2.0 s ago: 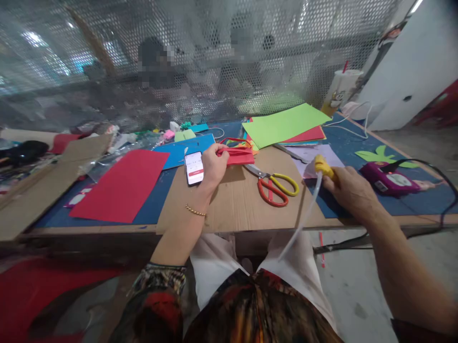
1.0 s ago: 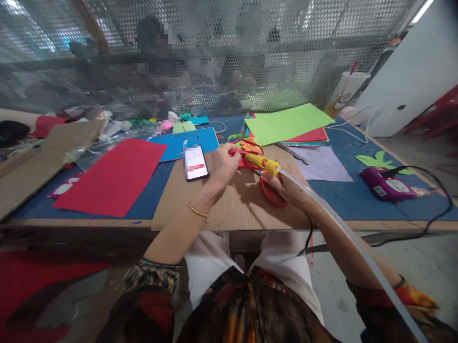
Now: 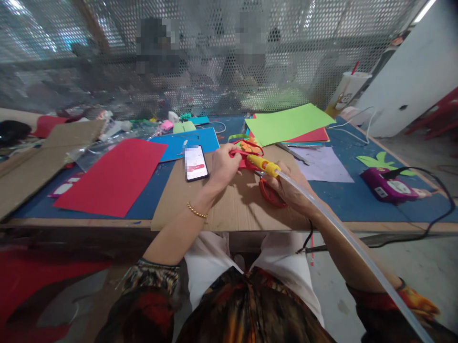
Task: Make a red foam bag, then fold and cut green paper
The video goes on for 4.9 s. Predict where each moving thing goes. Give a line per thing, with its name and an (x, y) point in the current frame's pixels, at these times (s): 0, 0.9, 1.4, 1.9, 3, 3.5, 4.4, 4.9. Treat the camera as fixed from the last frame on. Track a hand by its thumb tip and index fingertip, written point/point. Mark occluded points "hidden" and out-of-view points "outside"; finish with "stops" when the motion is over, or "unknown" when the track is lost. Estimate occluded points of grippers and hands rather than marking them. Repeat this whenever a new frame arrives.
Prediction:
yellow hot glue gun: (266, 167) (264, 165) (270, 165) (316, 151) (337, 159) stops
red foam bag: (245, 157) (246, 158) (246, 157) (248, 155) (259, 163) (263, 169) (259, 166) (257, 167)
left hand: (236, 155)/(242, 153) (236, 156)/(243, 152) (235, 155)/(241, 151) (233, 153)/(239, 150) (241, 160)/(252, 157) (245, 162)/(260, 158) (242, 162)/(247, 145) (245, 166)/(248, 149)
right hand: (264, 174)/(266, 175) (262, 173)/(266, 174) (267, 173)/(269, 173) (307, 160)/(311, 168) (257, 151)/(261, 159) (262, 162)/(266, 162) (265, 162)/(262, 164) (263, 163)/(262, 164)

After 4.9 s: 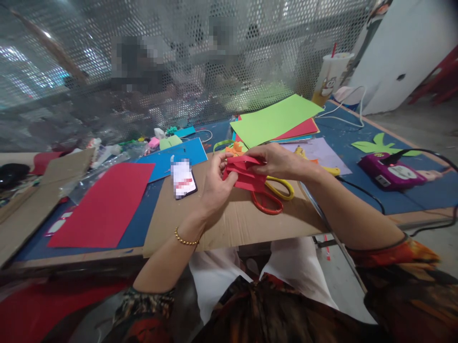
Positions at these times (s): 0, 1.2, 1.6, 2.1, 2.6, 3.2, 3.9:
red foam bag: (245, 173) (244, 175) (242, 174) (234, 165) (243, 176) (246, 175) (247, 180)
right hand: (251, 169)/(250, 170) (255, 173)/(246, 173) (250, 172)/(238, 169) (242, 172)/(233, 154) (241, 170)/(237, 163) (247, 172)/(239, 162) (239, 165)/(243, 167)

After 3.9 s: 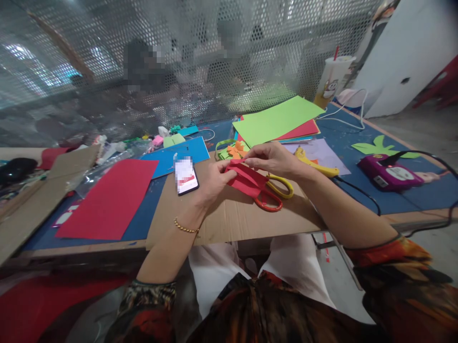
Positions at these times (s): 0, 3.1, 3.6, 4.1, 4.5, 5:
red foam bag: (248, 178) (243, 168) (244, 168) (236, 163) (238, 155) (226, 148)
left hand: (238, 174)/(245, 168) (235, 165)/(237, 161) (235, 166)/(237, 160) (232, 159)/(230, 156) (232, 164)/(230, 162) (223, 157)/(218, 157)

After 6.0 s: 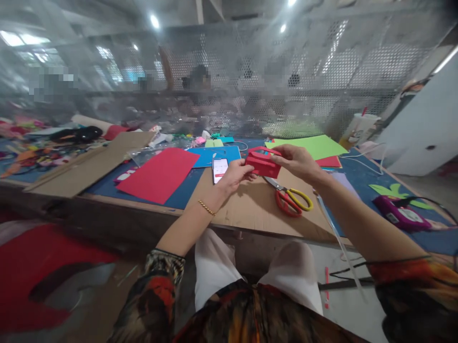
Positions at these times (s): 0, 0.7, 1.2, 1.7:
red foam bag: (263, 163) (257, 149) stops
left hand: (254, 170)/(256, 166) (243, 160)/(244, 156) (209, 148)/(211, 142) (207, 146)/(209, 142)
right hand: (267, 158)/(266, 158) (258, 153)/(261, 147) (255, 150)/(261, 146) unknown

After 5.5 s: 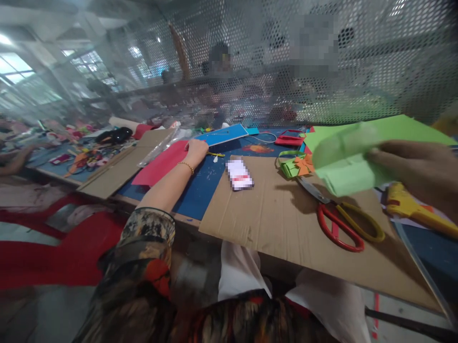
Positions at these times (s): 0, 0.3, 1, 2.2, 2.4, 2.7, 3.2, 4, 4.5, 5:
creased pale green paper: hidden (290, 157) (302, 173) (304, 169) (311, 165) (312, 143) (315, 139) (304, 134) (315, 151) (280, 133)
blue foam sheet: (222, 135) (230, 140) (234, 147) (240, 149) stops
smartphone: (240, 175) (240, 175) (240, 176) (242, 166) stops
left hand: (201, 148)/(201, 151) (213, 152)/(209, 156) (220, 159)/(217, 161) (302, 178)/(299, 162) (325, 168)/(313, 155) (319, 152)/(306, 153) unknown

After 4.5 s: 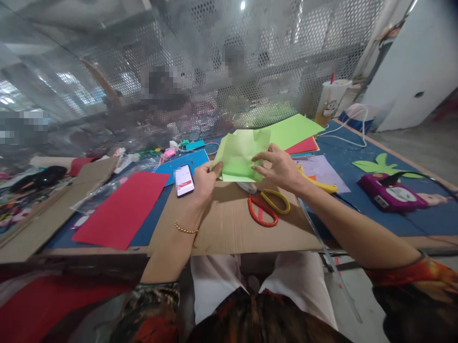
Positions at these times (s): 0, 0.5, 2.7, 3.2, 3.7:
creased pale green paper: (242, 155) (214, 145) (124, 146) (107, 165) (113, 172)
green bag with orange bow: (236, 171) (236, 171) (237, 159) (223, 127) (216, 124)
left hand: (226, 163)/(223, 166) (213, 158)/(210, 157) (129, 153)/(130, 146) (117, 176)/(112, 175) (114, 180)/(108, 174)
right hand: (252, 167)/(250, 163) (263, 151)/(262, 155) (239, 162)/(231, 149) (226, 132)/(224, 121) (220, 127)/(218, 118)

